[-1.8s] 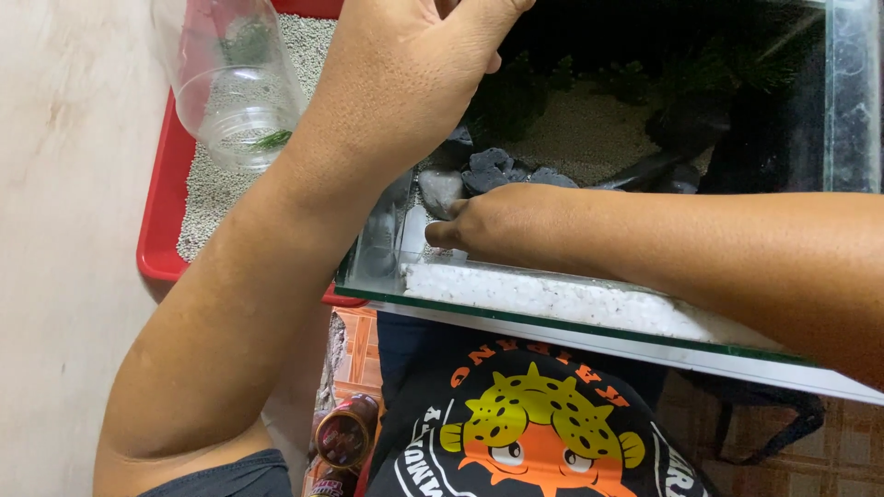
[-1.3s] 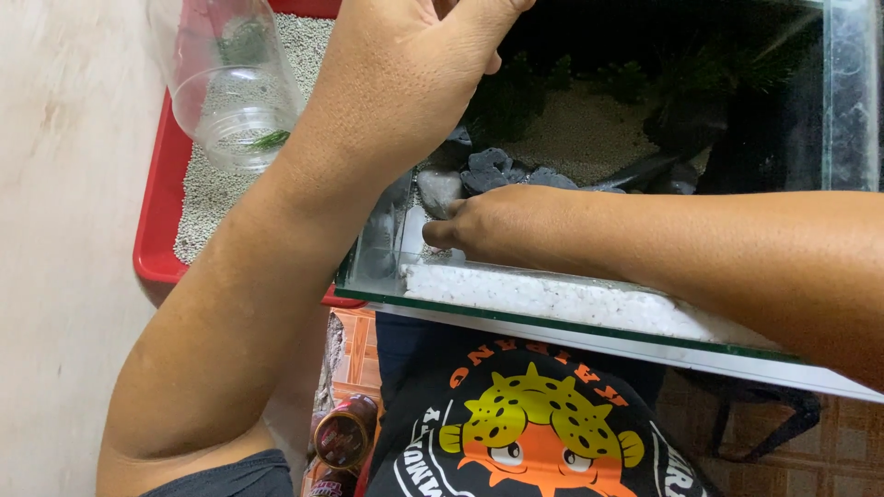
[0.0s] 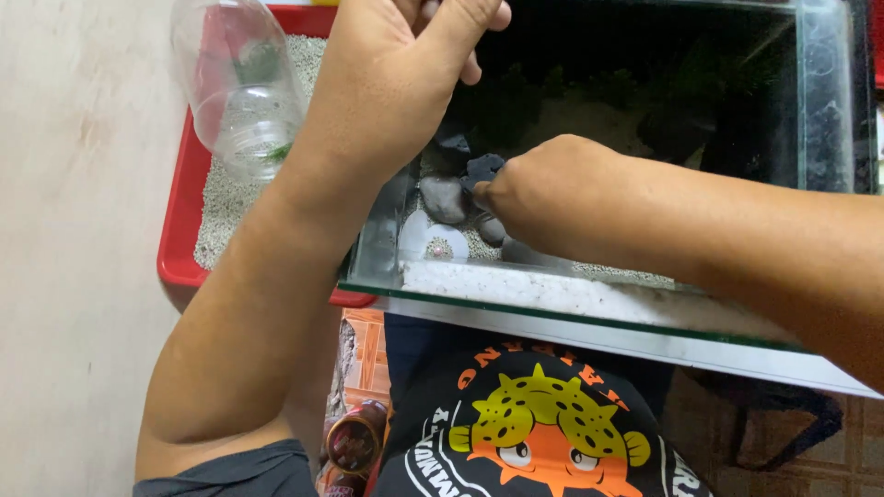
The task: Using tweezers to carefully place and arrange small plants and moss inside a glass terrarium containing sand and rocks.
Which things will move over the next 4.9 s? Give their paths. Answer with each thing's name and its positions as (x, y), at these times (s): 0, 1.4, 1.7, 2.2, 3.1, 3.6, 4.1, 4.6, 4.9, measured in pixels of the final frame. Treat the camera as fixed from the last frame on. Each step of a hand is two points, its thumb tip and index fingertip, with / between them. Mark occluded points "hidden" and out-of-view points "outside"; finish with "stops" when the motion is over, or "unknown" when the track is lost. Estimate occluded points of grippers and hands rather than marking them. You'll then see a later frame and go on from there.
glass terrarium tank: (608, 155) (608, 155) (608, 155) (608, 155) (608, 155) (608, 155) (596, 147) (590, 142) (586, 140)
metal tweezers: hidden (454, 239) (457, 240) (455, 242) (687, 178) outside outside outside outside
small pink pearl bead: (438, 248) (440, 248) (440, 249) (438, 249) (454, 258) stops
left hand: outside/(495, 7) outside/(504, 29) outside/(499, 40) outside/(502, 29) outside/(481, 45) outside outside outside outside
right hand: (526, 200)/(494, 199) (490, 233)/(477, 231) (493, 232)/(485, 235) (493, 232)/(476, 233) (550, 178)/(537, 181) outside outside outside outside

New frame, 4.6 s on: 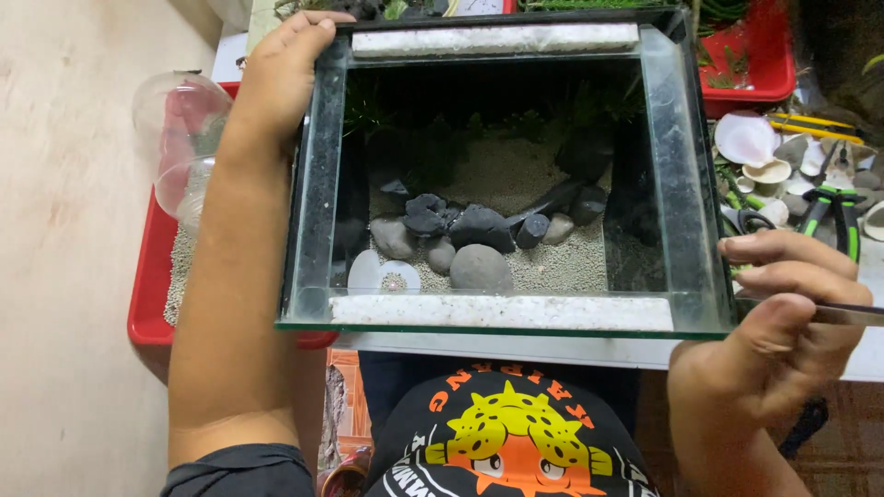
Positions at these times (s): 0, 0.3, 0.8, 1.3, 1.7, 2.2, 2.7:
glass terrarium tank: (500, 173) (496, 172) (503, 174) (518, 181) (528, 191) (533, 203) (539, 216)
metal tweezers: (822, 312) (837, 308) (851, 289) (838, 263) (830, 248) (826, 237) (834, 211)
left hand: (328, 25)/(350, 23) (321, 27)/(345, 27) (309, 39)/(340, 33) (295, 49)/(338, 43) (300, 69)/(336, 59) (302, 108)/(318, 95) (307, 160)/(309, 133)
right hand: (800, 303)/(761, 286) (797, 296)/(760, 275) (828, 274)/(776, 261) (860, 261)/(794, 251) (855, 233)/(803, 245) (850, 208)/(809, 207) (783, 189)/(760, 198)

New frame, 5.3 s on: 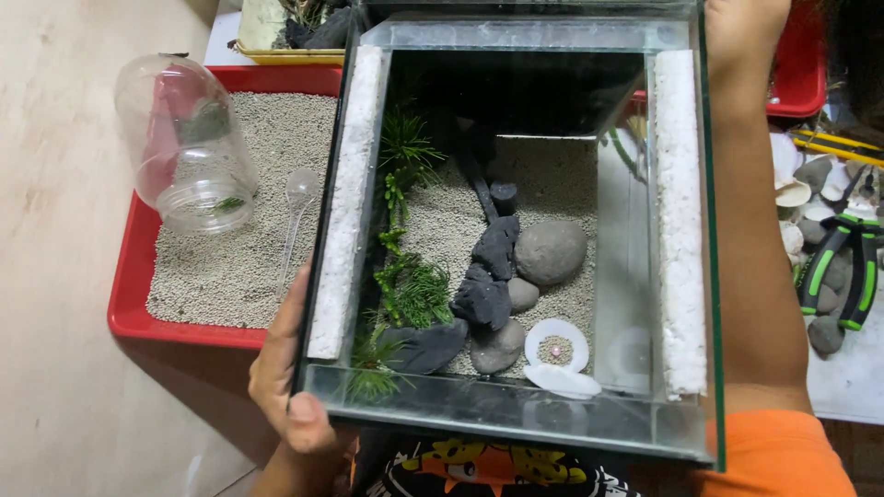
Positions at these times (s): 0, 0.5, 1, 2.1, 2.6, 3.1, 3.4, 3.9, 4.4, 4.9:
metal tweezers: hidden hidden hidden hidden hidden outside (730, 28) (535, 41) (515, 113) (498, 165)
small green plant sprig: hidden hidden hidden hidden (760, 36) outside (618, 50) (445, 100) (434, 112) (451, 136)
left hand: (299, 409)/(301, 284) (297, 349)/(291, 266) (299, 233)/(305, 154) (419, 201)/(427, 163) (423, 202)/(431, 164) (457, 178)/(475, 139) (518, 110)/(536, 59) (467, 128)/(467, 104) (454, 130)/(456, 116) (465, 151)/(463, 144)

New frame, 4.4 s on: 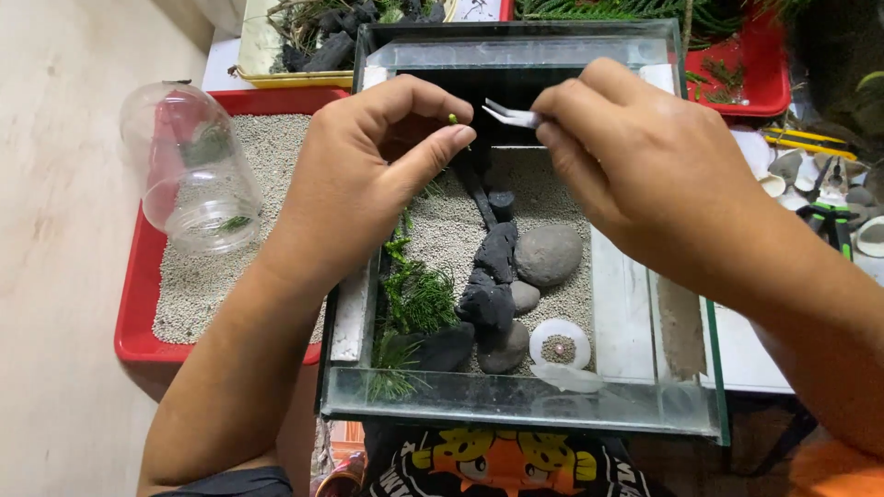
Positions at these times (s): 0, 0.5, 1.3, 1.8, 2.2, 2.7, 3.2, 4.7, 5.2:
metal tweezers: (522, 117) (504, 168) (493, 175) (491, 176) (492, 177) (495, 174) (490, 176) (450, 203) (464, 188)
small green plant sprig: (452, 119) (464, 141) (467, 146) (468, 148) (470, 149) (476, 151) (467, 163) (424, 190) (446, 184)
left hand: (470, 134)/(471, 122) (477, 154)/(476, 148) (479, 162)/(474, 159) (481, 165)/(477, 162) (479, 165)/(476, 163) (488, 163)/(478, 157) (384, 77)/(390, 47) (389, 100)/(403, 74) (398, 201)/(409, 157)
right hand: (544, 135)/(541, 125) (535, 178)/(558, 182) (520, 172)/(545, 187) (517, 173)/(539, 184) (517, 178)/(539, 186) (516, 179)/(536, 180) (522, 186)/(543, 190) (485, 209)/(486, 208) (488, 198)/(502, 195)

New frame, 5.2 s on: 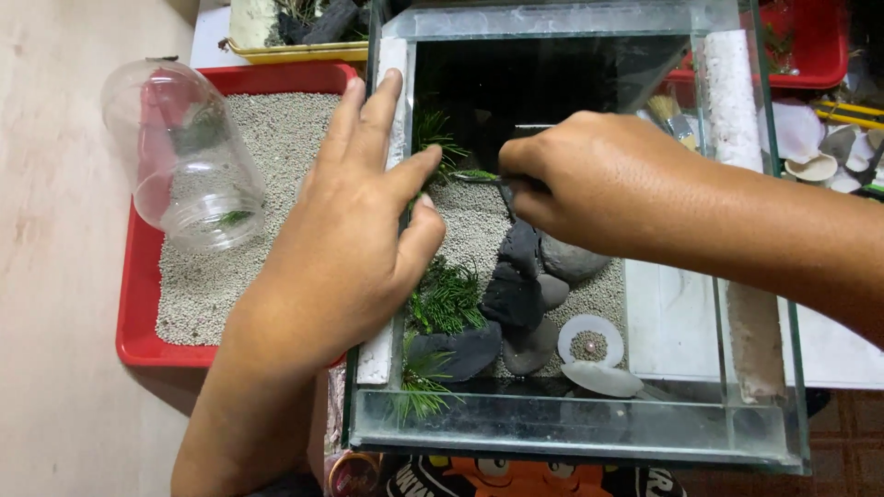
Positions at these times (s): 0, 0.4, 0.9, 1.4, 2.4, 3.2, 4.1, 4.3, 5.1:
metal tweezers: (497, 179) (519, 180) (517, 183) (510, 177) (461, 197) (457, 199) (453, 196) (452, 196) (498, 177)
small green plant sprig: (477, 175) (497, 183) (489, 166) (488, 169) (457, 187) hidden hidden hidden (473, 173)
left hand: (432, 202)/(441, 148) (490, 217)/(498, 158) (485, 183)/(483, 166) (484, 167)/(481, 114) (431, 132)/(430, 63) (431, 132)/(434, 69) stops
right hand: (525, 191)/(540, 187) (552, 173)/(578, 185) (551, 181)/(586, 191) (549, 176)/(564, 177) (499, 191)/(494, 194) (497, 194)/(492, 200) (491, 191)/(487, 199) (491, 192)/(485, 198) (537, 174)/(549, 183)

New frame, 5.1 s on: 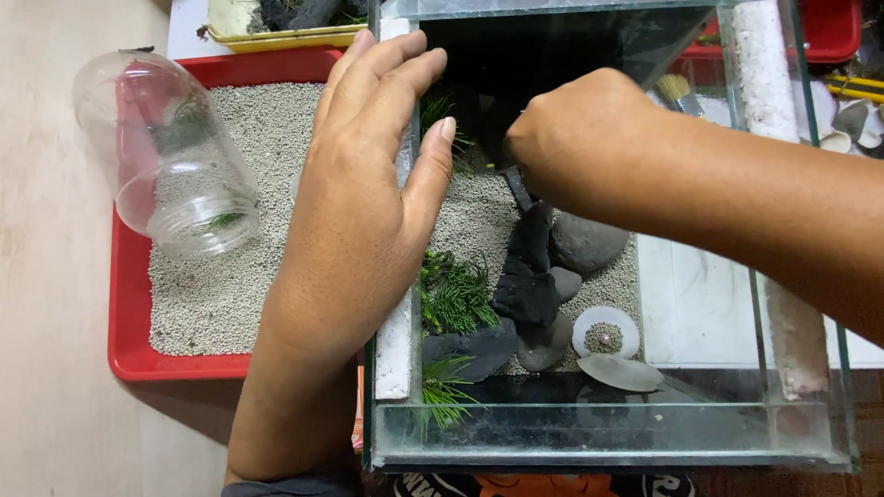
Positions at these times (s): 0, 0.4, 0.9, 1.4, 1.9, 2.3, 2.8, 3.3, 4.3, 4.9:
right hand: (546, 164)/(558, 173) (516, 162)/(521, 172) (506, 153)/(510, 163) (500, 155)/(502, 161) (502, 159)/(500, 162) (499, 160)/(499, 166) (494, 164)/(493, 166) stops

